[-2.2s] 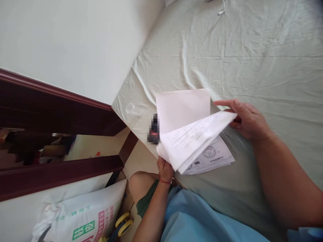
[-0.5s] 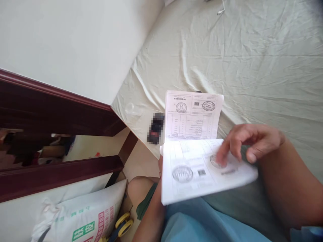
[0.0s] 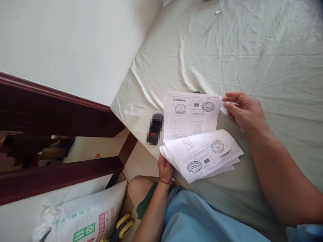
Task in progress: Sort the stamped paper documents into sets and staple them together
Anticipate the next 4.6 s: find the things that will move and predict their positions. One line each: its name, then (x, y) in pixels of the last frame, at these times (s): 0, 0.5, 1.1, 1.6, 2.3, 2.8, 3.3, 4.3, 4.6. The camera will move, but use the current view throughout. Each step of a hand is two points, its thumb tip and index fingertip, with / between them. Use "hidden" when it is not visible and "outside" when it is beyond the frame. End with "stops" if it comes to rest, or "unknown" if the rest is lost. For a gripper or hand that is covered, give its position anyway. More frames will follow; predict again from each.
left hand: (169, 154)/(168, 148) (170, 155)/(170, 151) (170, 155)/(171, 154) unknown
right hand: (223, 104)/(224, 96) (220, 105)/(225, 106) (220, 105)/(220, 106) (221, 105)/(221, 106) (220, 105)/(221, 107) (222, 103)/(222, 106) (222, 102)/(223, 105) (223, 102)/(222, 101) (224, 100)/(221, 103)

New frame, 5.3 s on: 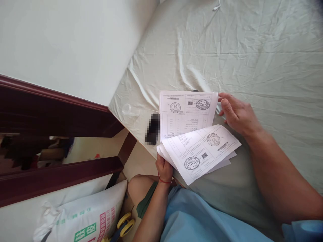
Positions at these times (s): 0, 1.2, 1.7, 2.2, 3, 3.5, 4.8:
right hand: (221, 100)/(216, 95) (221, 105)/(214, 90) (227, 99)/(216, 87) unknown

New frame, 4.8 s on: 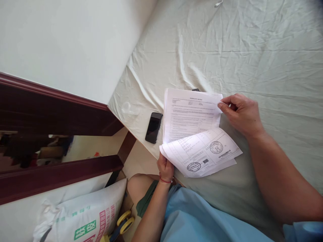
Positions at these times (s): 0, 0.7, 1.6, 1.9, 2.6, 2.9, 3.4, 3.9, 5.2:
right hand: (220, 105)/(219, 107) (221, 106)/(219, 105) (220, 106)/(219, 105) (220, 106)/(219, 105) (220, 106)/(218, 105) (220, 106)/(218, 106) (221, 106)/(219, 105) (221, 106)/(218, 104) (218, 114)/(218, 118)

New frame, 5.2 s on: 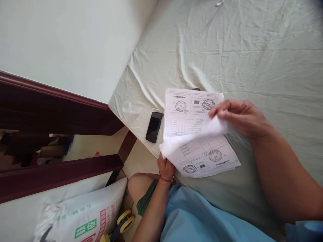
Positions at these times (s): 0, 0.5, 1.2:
stack of stamped paper documents: (196, 134) (184, 132) (194, 147)
left hand: (173, 152)/(171, 148) (166, 156)/(164, 153) (173, 166)/(173, 162)
right hand: (218, 113)/(218, 117) (220, 104)/(215, 90) (219, 105)/(218, 97)

